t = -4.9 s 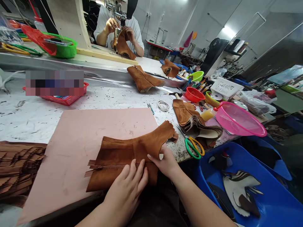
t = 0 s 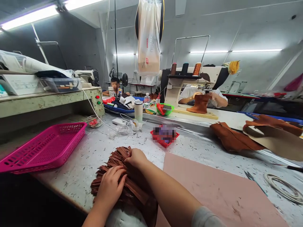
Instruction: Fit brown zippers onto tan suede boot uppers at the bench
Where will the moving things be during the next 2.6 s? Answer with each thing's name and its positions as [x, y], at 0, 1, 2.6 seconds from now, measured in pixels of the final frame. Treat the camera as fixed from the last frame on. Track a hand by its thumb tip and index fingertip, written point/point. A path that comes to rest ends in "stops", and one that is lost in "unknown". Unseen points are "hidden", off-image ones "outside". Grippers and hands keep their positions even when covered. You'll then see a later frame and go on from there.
left hand: [124, 173]/[126, 172] [126, 164]/[128, 157] outside

